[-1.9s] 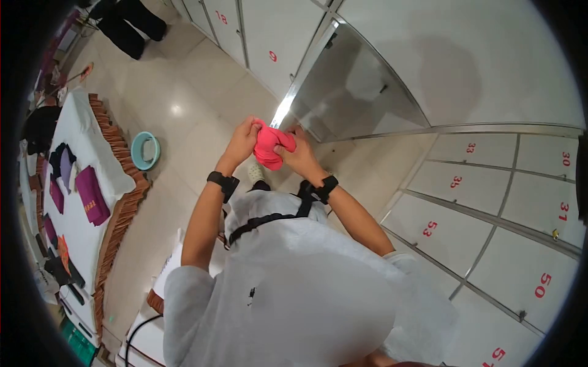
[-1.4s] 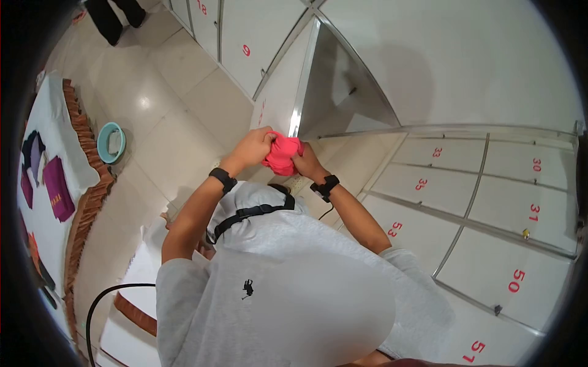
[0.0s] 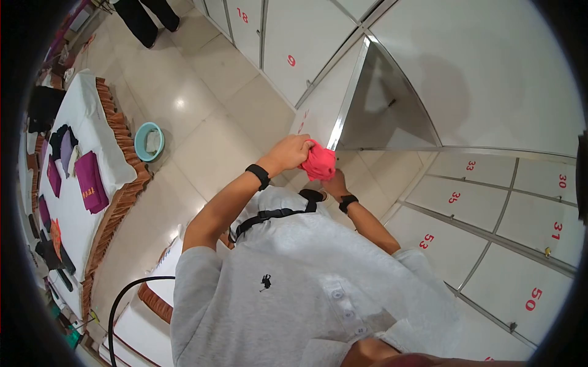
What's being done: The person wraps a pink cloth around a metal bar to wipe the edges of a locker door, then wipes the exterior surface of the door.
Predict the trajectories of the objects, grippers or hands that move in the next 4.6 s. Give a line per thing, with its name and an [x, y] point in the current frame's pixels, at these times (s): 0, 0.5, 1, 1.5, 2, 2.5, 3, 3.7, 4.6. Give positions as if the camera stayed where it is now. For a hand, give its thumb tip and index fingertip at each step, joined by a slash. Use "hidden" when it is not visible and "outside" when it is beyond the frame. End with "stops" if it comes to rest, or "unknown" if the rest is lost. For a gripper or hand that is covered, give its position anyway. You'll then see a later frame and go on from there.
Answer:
pink cloth: [320, 161] [303, 156] [314, 164] [326, 131] [309, 140] [316, 146] [314, 147] [339, 156] [300, 137]
white metal-edged locker door: [331, 101] [325, 97] [334, 101] [334, 84] [334, 84] [334, 84] [330, 96] [340, 104] [329, 91]
left hand: [310, 141]/[307, 147] [288, 139]/[292, 141] [290, 136]/[291, 135] [269, 99]/[271, 105] [253, 122]/[252, 132] [309, 167]/[298, 140] [288, 142]/[291, 133] [322, 157]/[322, 141] [287, 144]/[284, 133]
right hand: [315, 178]/[318, 168] [307, 175]/[310, 170] [330, 169]/[331, 159] [375, 130]/[381, 121] [348, 149]/[354, 127] [337, 148]/[332, 136] [324, 157]/[319, 140] [345, 173]/[345, 155] [306, 153]/[308, 131]

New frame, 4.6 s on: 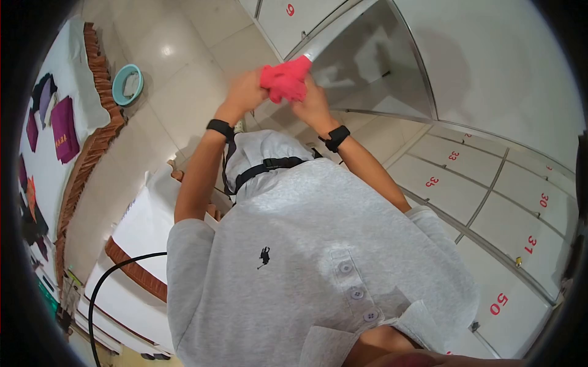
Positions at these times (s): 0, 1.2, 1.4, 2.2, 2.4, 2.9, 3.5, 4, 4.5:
pink cloth: [286, 79] [289, 80] [292, 80] [285, 71] [299, 84] [297, 85] [313, 99] [318, 100] [314, 104]
white metal-edged locker door: [326, 39] [327, 39] [328, 38] [320, 28] [324, 42] [323, 42] [327, 55] stops
left hand: [269, 85]/[268, 73] [261, 69]/[261, 60] [265, 68]/[265, 58] [243, 55]/[243, 45] [265, 72]/[265, 65] [257, 80]/[260, 74] [281, 100]/[285, 97] [291, 91]/[296, 86] [290, 89]/[290, 83]
right hand: [289, 97]/[295, 73] [305, 101]/[308, 86] [308, 106]/[311, 89] [311, 97]/[322, 89] [317, 104]/[327, 95] [316, 100]/[324, 91] [324, 105]/[330, 95] [327, 111]/[339, 102] [326, 116]/[336, 111]

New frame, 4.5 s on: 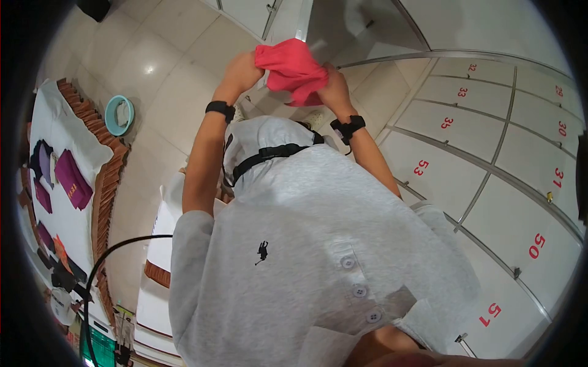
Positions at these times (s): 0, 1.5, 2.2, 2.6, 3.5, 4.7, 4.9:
pink cloth: [294, 69] [322, 31] [310, 1] [313, 48] [315, 54] [301, 18] outside
white metal-edged locker door: [293, 20] outside [310, 21] [312, 8] [315, 8] outside [291, 12]
left hand: [264, 62]/[263, 57] [288, 59]/[270, 22] [294, 7]/outside [301, 59]/[299, 44] [301, 52]/[297, 44] [291, 17]/[288, 23] outside
right hand: [310, 77]/[319, 70] [360, 70]/[356, 35] [323, 9]/outside [325, 63]/[325, 50] [326, 46]/[326, 36] [313, 21]/[307, 25] outside

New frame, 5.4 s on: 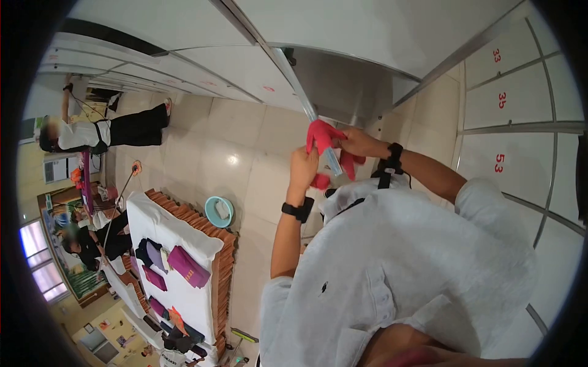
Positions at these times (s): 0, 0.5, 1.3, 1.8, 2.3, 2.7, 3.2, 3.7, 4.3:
pink cloth: [322, 135] [292, 77] [326, 155] [305, 104] [282, 62] [287, 69] [319, 133] [299, 94] [284, 65]
white metal-edged locker door: [305, 106] [307, 112] [308, 114] [310, 121] [305, 108] [307, 110] [303, 105] [309, 114] [307, 110]
left hand: [315, 146]/[315, 153] [286, 87]/[288, 98] [322, 167]/[322, 173] [301, 113]/[303, 125] [281, 68]/[286, 85] [282, 77]/[291, 95] [313, 137]/[316, 154] [297, 103]/[296, 113] [286, 74]/[286, 91]
right hand: [330, 140]/[330, 144] [300, 75]/[303, 81] [335, 156]/[340, 149] [312, 103]/[318, 104] [288, 58]/[294, 72] [295, 71]/[302, 84] [328, 140]/[332, 145] [305, 91]/[310, 97] [293, 66]/[298, 79]

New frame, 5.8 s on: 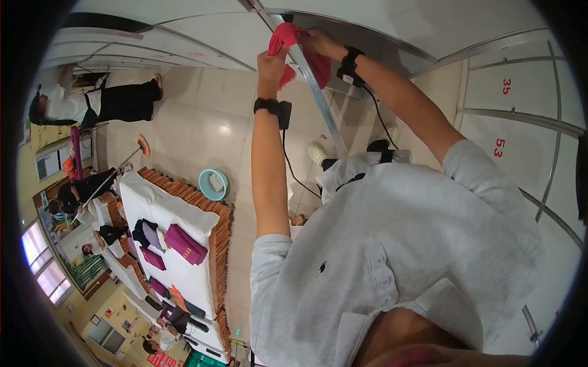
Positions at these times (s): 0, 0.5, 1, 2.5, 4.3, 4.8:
pink cloth: [287, 37] [296, 48] [330, 122] [297, 48] [304, 54] [297, 44]
white metal-edged locker door: [312, 84] [313, 80] [309, 81] [325, 99] [333, 101] [316, 78]
left hand: [285, 46]/[285, 59] [295, 59]/[300, 79] [317, 127]/[320, 143] [293, 53]/[296, 70] [296, 53]/[300, 67] [292, 54]/[302, 73]
right hand: [291, 36]/[293, 44] [305, 54]/[306, 65] [339, 129]/[341, 134] [299, 45]/[293, 47] [308, 50]/[304, 51] [308, 52]/[316, 62]

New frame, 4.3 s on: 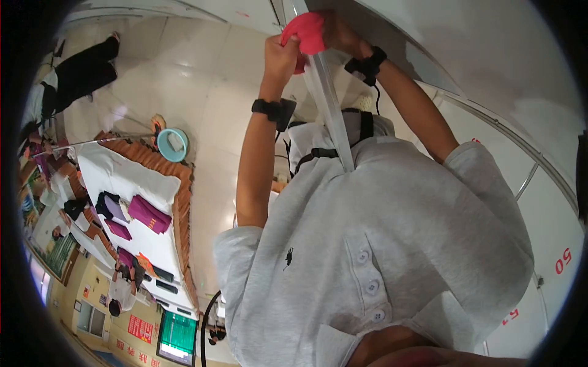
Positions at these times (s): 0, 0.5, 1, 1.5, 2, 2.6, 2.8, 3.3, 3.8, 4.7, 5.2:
pink cloth: [306, 32] [305, 22] [331, 94] [358, 125] [401, 112] [412, 134] [427, 130] [450, 118] [459, 107] [492, 106] [458, 95]
white metal-edged locker door: [322, 83] [307, 52] [301, 37] [316, 53] [328, 44] [329, 49] [329, 49] [367, 59] [413, 57] hidden hidden
left hand: [297, 31]/[299, 50] [293, 35]/[300, 59] [319, 102]/[318, 124] [349, 123]/[340, 135] [390, 111]/[379, 112] [394, 125]/[387, 120] [405, 124]/[399, 116] [417, 120]/[419, 115] [435, 95]/[439, 93] [471, 90]/[473, 86] [438, 77]/[437, 77]
right hand: [310, 26]/[304, 25] [318, 40]/[320, 47] [341, 110]/[337, 108] [374, 143]/[366, 140] [413, 132]/[404, 133] [427, 157]/[430, 157] [443, 149]/[447, 148] [469, 142]/[468, 129] [473, 126]/[466, 121] [503, 89]/[510, 88] [467, 86]/[469, 83]

